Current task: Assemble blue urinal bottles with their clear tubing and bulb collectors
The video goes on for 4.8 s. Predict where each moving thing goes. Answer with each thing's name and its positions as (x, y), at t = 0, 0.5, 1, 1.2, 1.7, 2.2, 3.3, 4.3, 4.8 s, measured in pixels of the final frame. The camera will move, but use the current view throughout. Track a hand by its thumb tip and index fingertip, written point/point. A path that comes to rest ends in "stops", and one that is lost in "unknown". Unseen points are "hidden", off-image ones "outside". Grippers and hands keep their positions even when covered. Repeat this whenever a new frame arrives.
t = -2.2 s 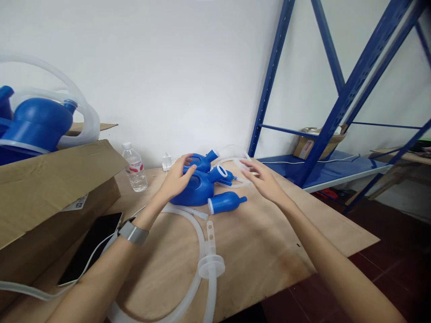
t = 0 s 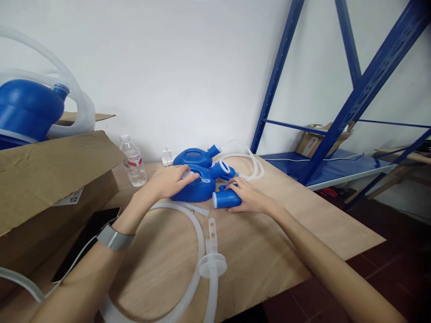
blue bulb collector: (228, 198) (219, 186) (225, 192) (226, 192) (216, 204) (215, 210) (219, 218) (228, 215) (258, 190)
small translucent cap with strap: (188, 175) (203, 173) (211, 181) (214, 183) (211, 193) (216, 189) hidden hidden (243, 184)
left hand: (198, 174)/(190, 178) (210, 170)/(205, 178) (225, 184)/(219, 165) (226, 184)/(224, 165) (218, 192)/(225, 185) (220, 189)/(218, 190) (215, 192)/(216, 193) (219, 199)/(226, 197) (217, 210)/(224, 193)
right hand: (229, 211)/(224, 190) (216, 192)/(221, 175) (219, 193)/(224, 183) (218, 194)/(225, 183) (229, 180)/(223, 193) (225, 183)/(219, 190) (222, 195)/(225, 191) (225, 202)/(229, 197) (257, 171)/(256, 177)

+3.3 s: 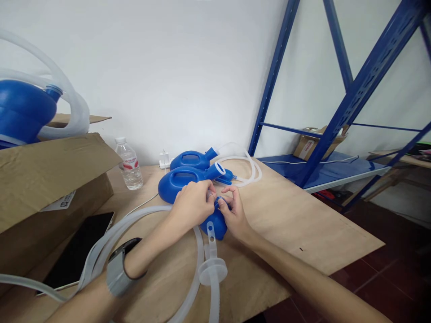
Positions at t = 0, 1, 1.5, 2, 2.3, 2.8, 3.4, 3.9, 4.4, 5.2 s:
blue bulb collector: (215, 222) (224, 219) (255, 192) (263, 192) stops
clear tubing with lid: (200, 249) (200, 249) (200, 249) (200, 249) (212, 252) (213, 245) (218, 234) (217, 230) (250, 260) (259, 269)
left hand: (211, 195)/(213, 196) (216, 202)/(223, 200) (213, 213)/(221, 196) unknown
right hand: (219, 198)/(222, 194) (222, 205)/(226, 200) (254, 173)/(253, 180) (223, 229)/(209, 206) (214, 248)/(207, 229) (218, 167)/(219, 155) (221, 169)/(226, 157) (220, 160)/(225, 152) (231, 170)/(226, 158) (207, 167)/(206, 147)

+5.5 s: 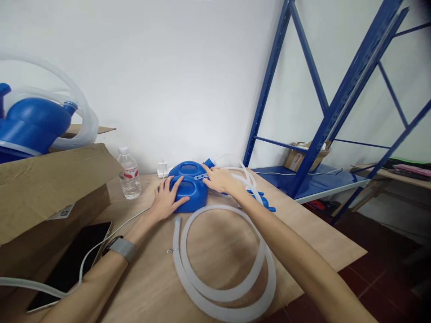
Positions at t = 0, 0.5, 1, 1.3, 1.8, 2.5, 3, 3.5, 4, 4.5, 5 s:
clear tubing with lid: (251, 280) (248, 284) (246, 287) (245, 291) (248, 290) (249, 288) (250, 287) (250, 282) (251, 276) (254, 276) (247, 276)
left hand: (186, 195)/(181, 177) (186, 195)/(181, 177) (197, 178)/(190, 178) (197, 176)/(189, 180) stops
right hand: (202, 177)/(202, 165) (202, 174)/(205, 179) (204, 173)/(205, 178) (202, 174)/(201, 177) (202, 170)/(204, 176) (198, 176)/(203, 176) (202, 175)/(202, 177) (201, 172)/(201, 172) (204, 184)/(206, 171) (201, 181)/(205, 173) (203, 179)/(203, 169)

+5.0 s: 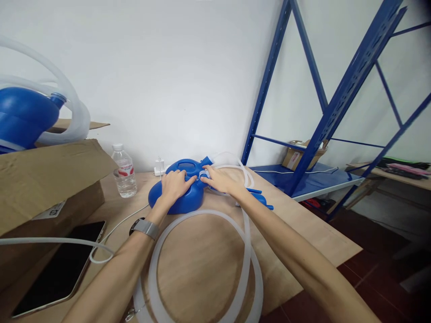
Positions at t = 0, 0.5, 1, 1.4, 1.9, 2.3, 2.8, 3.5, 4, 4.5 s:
blue urinal bottle with handle: (178, 195) (180, 195) (180, 195) (178, 192) (177, 191) (176, 191) (173, 192) stops
clear tubing with lid: (245, 274) (257, 269) (256, 267) (257, 266) (256, 268) (258, 269) (257, 271) (262, 250) (258, 252) (259, 256)
left hand: (196, 175)/(186, 179) (195, 176)/(185, 179) (195, 176)/(186, 178) (205, 177)/(203, 184) (211, 177)/(211, 178) (217, 179)/(213, 177) (218, 182)/(216, 179) (215, 181)/(214, 183) (212, 180)/(214, 184) (215, 180)/(211, 187)
right hand: (201, 177)/(201, 167) (205, 185)/(202, 170) (211, 184)/(205, 168) (207, 181)/(203, 166) (204, 173)/(207, 172) (202, 174)/(202, 174) (203, 173)/(201, 177) (221, 156)/(212, 155) (219, 175)/(216, 170) (210, 179)/(205, 180)

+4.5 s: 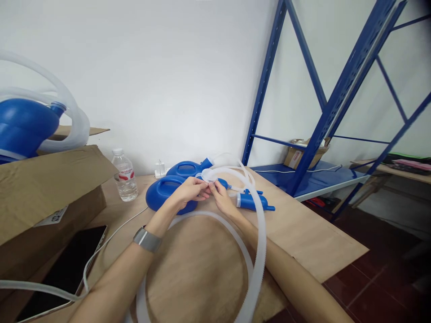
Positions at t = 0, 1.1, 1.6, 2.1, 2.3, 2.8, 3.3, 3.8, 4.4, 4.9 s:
clear tubing with lid: (260, 258) (264, 255) (262, 253) (259, 249) (257, 248) (255, 253) (260, 254) stops
left hand: (214, 183)/(210, 189) (198, 187)/(194, 176) (196, 188)/(194, 177) (197, 186)/(196, 172) (198, 187)/(199, 168) (200, 188)/(202, 170) (203, 190)/(199, 168) (204, 191)/(207, 173) (204, 192)/(206, 171) (205, 191)/(206, 176)
right hand: (209, 181)/(204, 182) (195, 182)/(194, 170) (194, 184)/(197, 168) (195, 181)/(196, 169) (195, 183)/(196, 171) (211, 179)/(209, 175) (208, 176)/(207, 176) (209, 175)/(208, 173) (210, 173)/(210, 172) (208, 176)/(206, 172)

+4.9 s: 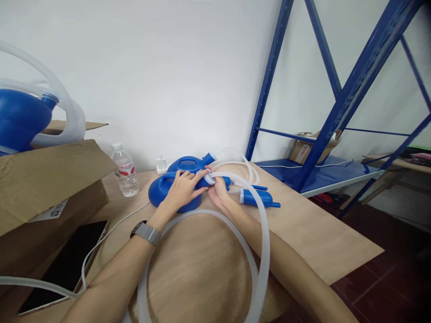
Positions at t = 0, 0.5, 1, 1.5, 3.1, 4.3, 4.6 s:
blue bulb collector: (257, 198) (257, 198) (257, 198) (257, 198) (198, 182) (207, 189) (206, 191)
clear tubing with lid: (265, 253) (263, 255) (263, 254) (265, 258) outside (211, 301) (210, 301)
small translucent cap with strap: (242, 196) (242, 196) (242, 196) (242, 196) (196, 162) (229, 182) (229, 183)
left hand: (206, 187)/(207, 170) (206, 187)/(208, 171) (206, 186)/(207, 168) (208, 187)/(207, 168) (173, 237)/(182, 237) (173, 219)/(179, 206) (172, 222)/(179, 209)
right hand: (209, 171)/(207, 167) (210, 171)/(206, 170) (211, 174)/(209, 172) (215, 174)/(213, 171) (204, 180)/(194, 178) (214, 180)/(212, 171) (213, 182)/(213, 171)

